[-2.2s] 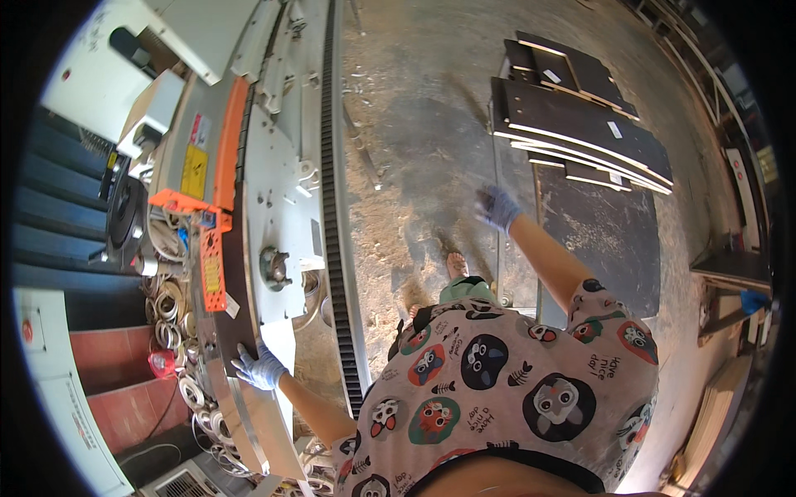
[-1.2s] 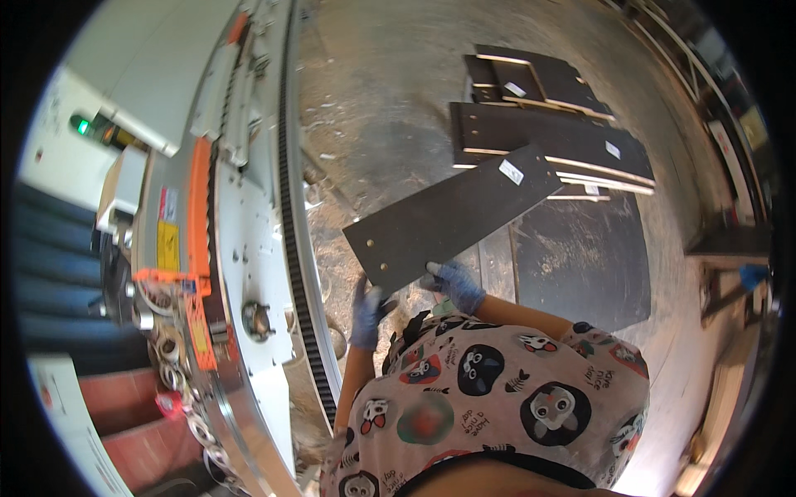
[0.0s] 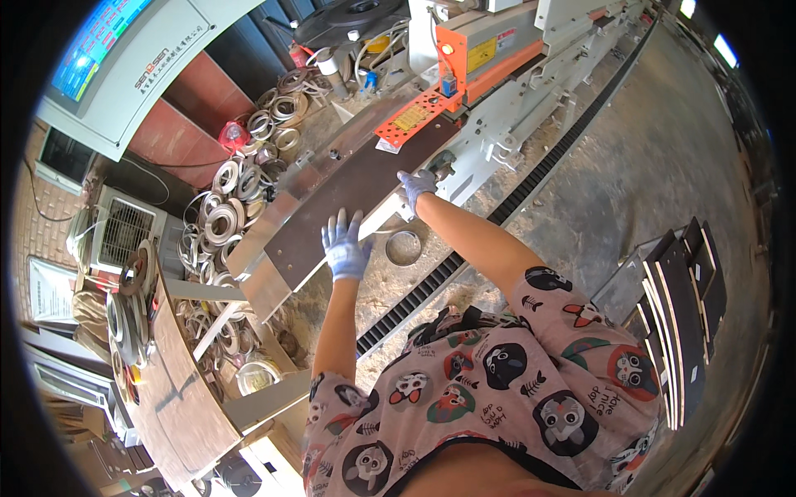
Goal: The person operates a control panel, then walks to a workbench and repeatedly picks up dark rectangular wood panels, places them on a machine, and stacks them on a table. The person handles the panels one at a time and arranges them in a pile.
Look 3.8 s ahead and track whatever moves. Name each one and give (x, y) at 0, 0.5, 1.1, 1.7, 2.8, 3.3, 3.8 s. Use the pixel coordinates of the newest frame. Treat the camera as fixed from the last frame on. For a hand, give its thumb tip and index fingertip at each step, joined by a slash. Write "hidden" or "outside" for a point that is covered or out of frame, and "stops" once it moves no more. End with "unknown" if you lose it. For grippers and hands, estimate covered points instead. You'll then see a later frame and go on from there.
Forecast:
long dark wood panel with drilled holes: (348, 196) (371, 180) (412, 166) (589, 128) (589, 128) hidden hidden
long dark wood panel with drilled holes: (683, 326) (683, 326) (683, 326) (680, 328) (580, 286) (414, 238) (336, 220)
left hand: (372, 238)/(358, 214) (373, 215)/(362, 194) (376, 202)/(365, 182) (510, 196)/(498, 173) (510, 240)/(510, 231) (368, 293)/(369, 285) (310, 268)/(327, 272)
right hand: (402, 172)/(414, 173) (475, 241)/(462, 242) (546, 289)/(540, 288) (657, 262)/(668, 267) (644, 322)/(638, 311) (441, 250)/(434, 246) (412, 239)/(400, 243)

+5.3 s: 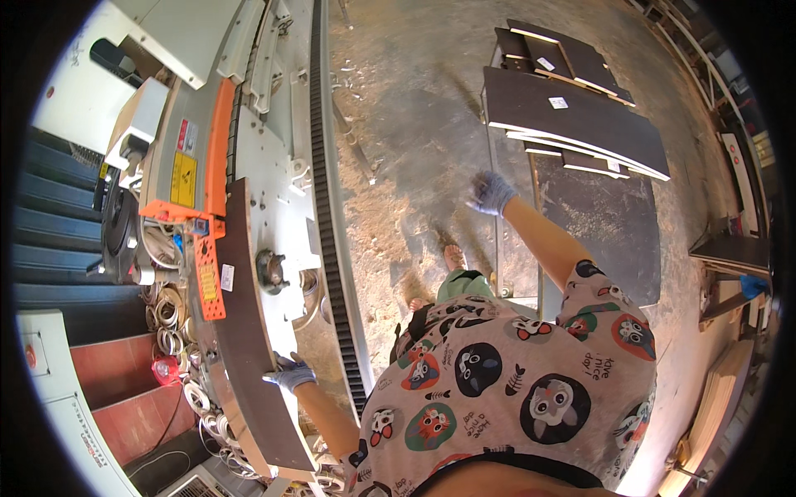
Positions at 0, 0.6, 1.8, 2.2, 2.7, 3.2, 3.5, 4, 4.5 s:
long dark wood panel with drilled holes: (249, 335) (222, 236) (222, 236) (222, 236) (222, 236) hidden hidden hidden hidden
long wide dark wood panel: (582, 121) (588, 122) (333, 375) (296, 429) (267, 436) (267, 415) (261, 390) (260, 345) (267, 331)
left hand: (260, 375)/(271, 357) (363, 229)/(357, 226) (330, 442)/(325, 423) (348, 479)/(342, 466) (339, 422)/(309, 420) (320, 416)/(294, 400) (320, 418)/(289, 404) (310, 394)/(282, 374) (312, 337)/(281, 327)
right hand: (482, 169)/(473, 173) (494, 138)/(486, 148) (396, 327)/(386, 323) (327, 391)/(323, 387) (279, 354)/(283, 356) (368, 310)/(353, 314) (400, 298)/(390, 298) (460, 265)/(451, 267) (519, 176)/(514, 179)

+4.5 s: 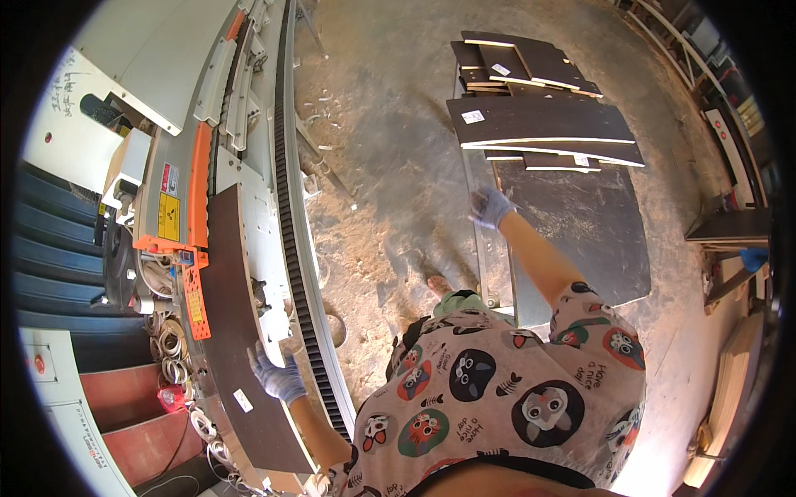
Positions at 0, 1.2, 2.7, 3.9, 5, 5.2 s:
long wide dark wood panel: (239, 342) (209, 215) stops
long dark wood panel with end label: (545, 122) (487, 191) (244, 421) (236, 395) (210, 262) (210, 262)
long dark wood panel with drilled holes: (585, 150) (585, 150) (585, 150) (585, 150) (539, 143) (502, 172)
left hand: (287, 351)/(259, 343) (420, 258)/(419, 250) (304, 427)/(273, 425) (278, 408)/(249, 394) (372, 285)/(349, 268) (402, 261)/(390, 248)
right hand: (481, 186)/(476, 189) (443, 259)/(432, 259) (252, 367)/(256, 362) (385, 320)/(384, 314) (483, 175)/(480, 181) (445, 234)/(436, 239)

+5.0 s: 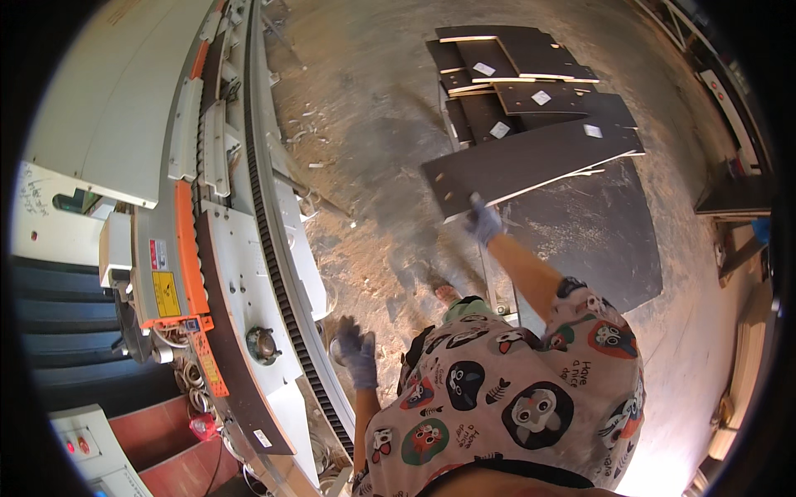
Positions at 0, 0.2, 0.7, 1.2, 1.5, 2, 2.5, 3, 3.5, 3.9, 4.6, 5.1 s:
long dark wood panel with drilled holes: (535, 162) (491, 225) (311, 401) (291, 477) (283, 480) (267, 478) (264, 468) (264, 445) (247, 406) (216, 336) stops
short dark wood panel with four holes: (541, 98) (541, 98) (541, 98) (541, 98) (541, 98) (541, 98) (541, 98) (541, 98) (541, 98) (545, 99) (472, 166) (292, 342)
left hand: (368, 334)/(344, 317) (395, 308)/(384, 291) (298, 440)/(296, 425) (335, 490)/(332, 479) (329, 480)/(336, 471) (298, 443)/(274, 440) (298, 441)/(272, 437) (292, 437)/(266, 432) (272, 401)/(243, 392) (308, 351)/(278, 349) (349, 280)/(319, 269) (327, 338)/(323, 330)
right hand: (476, 195)/(475, 200) (437, 277)/(429, 278) (422, 288)/(411, 288) (314, 438)/(313, 434) (287, 428)/(291, 422) (280, 423)/(282, 412) (381, 360)/(378, 359) (386, 351)/(386, 346) (473, 228)/(468, 230) (511, 113)/(503, 123) (488, 223)/(484, 218) (367, 304)/(359, 304)

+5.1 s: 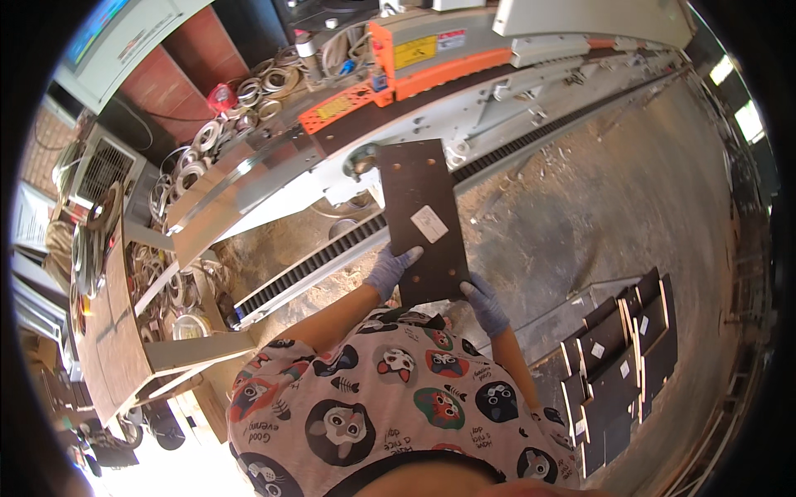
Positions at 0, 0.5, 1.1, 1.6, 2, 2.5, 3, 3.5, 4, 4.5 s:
short dark wood panel with four holes: (423, 221) (318, 195) (349, 153) (366, 149) (378, 148) (416, 132) (583, 101) stops
square dark wood panel: (614, 383) (614, 383) (614, 383) (614, 383) (614, 383) (614, 383) (614, 383) (614, 383) (612, 389) (561, 355)
left hand: (421, 251)/(418, 240) (336, 218)/(337, 215) (350, 163)/(361, 166) (358, 160)/(368, 163) (369, 157)/(374, 158) (390, 122)/(402, 128) (425, 189)/(422, 163) (422, 195)/(422, 164) (423, 197)/(420, 167) (521, 344)/(523, 337)
right hand: (465, 285)/(456, 274) (429, 273)/(426, 268) (450, 294)/(450, 289) (451, 287)/(450, 283) (452, 291)/(452, 287) (484, 335)/(484, 331) (513, 380)/(523, 385) (575, 406)/(567, 411) (587, 382)/(596, 386) (513, 363)/(527, 366)

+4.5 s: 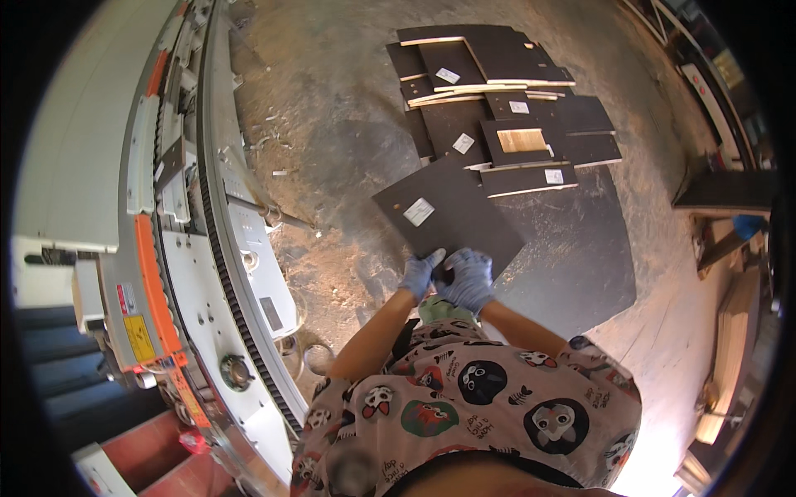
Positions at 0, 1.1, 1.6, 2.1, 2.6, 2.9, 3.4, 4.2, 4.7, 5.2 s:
square dark wood panel: (448, 221) (241, 398) (237, 384) (213, 333) (151, 230) stops
small dark wood panel: (516, 140) (516, 140) (516, 140) (516, 140) (523, 142) (518, 132) (377, 204) (253, 410) (235, 422) (217, 403)
left hand: (428, 257)/(423, 248) (253, 418)/(257, 409) (247, 414)/(251, 404) (212, 374)/(219, 369) (232, 390)/(224, 393) (238, 380)/(226, 384) (306, 307)/(287, 288) (279, 421)/(268, 407) (257, 415)/(258, 412) (230, 395)/(237, 380)
right hand: (442, 281)/(452, 262) (371, 314)/(365, 302) (371, 328)/(369, 314) (456, 236)/(465, 225) (496, 159)/(508, 145) (503, 151)/(516, 133) (442, 206)/(421, 186) (296, 369)/(282, 357) (316, 351)/(308, 346) (330, 338)/(323, 331)

